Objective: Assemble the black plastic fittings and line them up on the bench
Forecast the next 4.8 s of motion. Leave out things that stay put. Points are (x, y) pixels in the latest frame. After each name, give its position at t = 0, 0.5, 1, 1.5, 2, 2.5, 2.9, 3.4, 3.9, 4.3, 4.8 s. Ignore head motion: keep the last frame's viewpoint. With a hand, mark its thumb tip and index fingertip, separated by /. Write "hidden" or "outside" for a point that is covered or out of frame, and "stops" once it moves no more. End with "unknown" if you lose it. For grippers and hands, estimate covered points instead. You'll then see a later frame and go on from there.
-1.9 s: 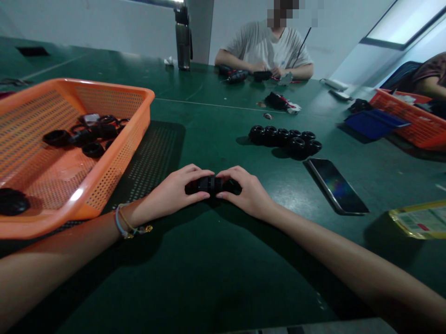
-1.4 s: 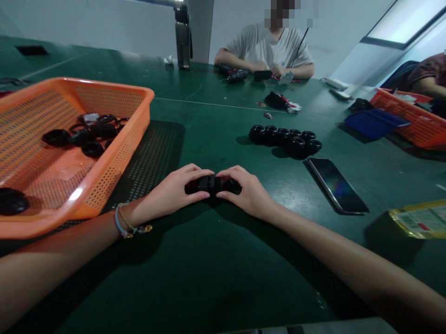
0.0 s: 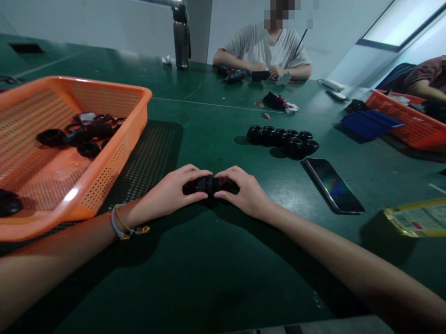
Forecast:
right hand: (214, 193)/(212, 183) (214, 193)/(212, 184) (215, 193)/(213, 185) (214, 193)/(216, 188) (214, 192)/(216, 192) (215, 192)/(215, 192) (207, 205)/(205, 182) (201, 196)/(203, 175) (202, 196)/(204, 177) (208, 198)/(207, 177) (209, 196)/(206, 180)

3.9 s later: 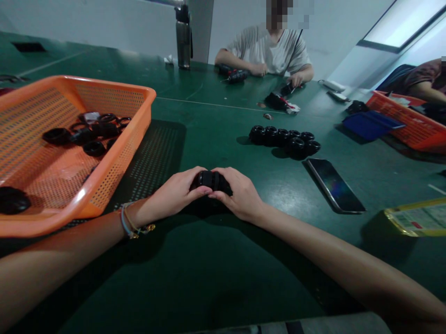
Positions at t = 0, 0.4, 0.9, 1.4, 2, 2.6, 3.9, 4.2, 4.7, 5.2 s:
black plastic fitting with end caps: (213, 182) (213, 183) (214, 186) (215, 190) (215, 187) (215, 191) (215, 187) stops
left hand: (211, 186)/(208, 180) (212, 190)/(210, 182) (217, 195)/(209, 182) (218, 204)/(210, 183) (214, 199)/(213, 185) (216, 205)/(212, 185) (213, 196)/(213, 185) (213, 198)/(214, 185) (214, 200)/(212, 187) (214, 196)/(212, 185)
right hand: (207, 195)/(207, 176) (212, 197)/(211, 176) (213, 195)/(210, 180) (214, 196)/(211, 182) (215, 199)/(211, 179) (215, 203)/(213, 184) (214, 198)/(211, 181) (214, 200)/(211, 182) (214, 199)/(211, 182) (216, 193)/(214, 182)

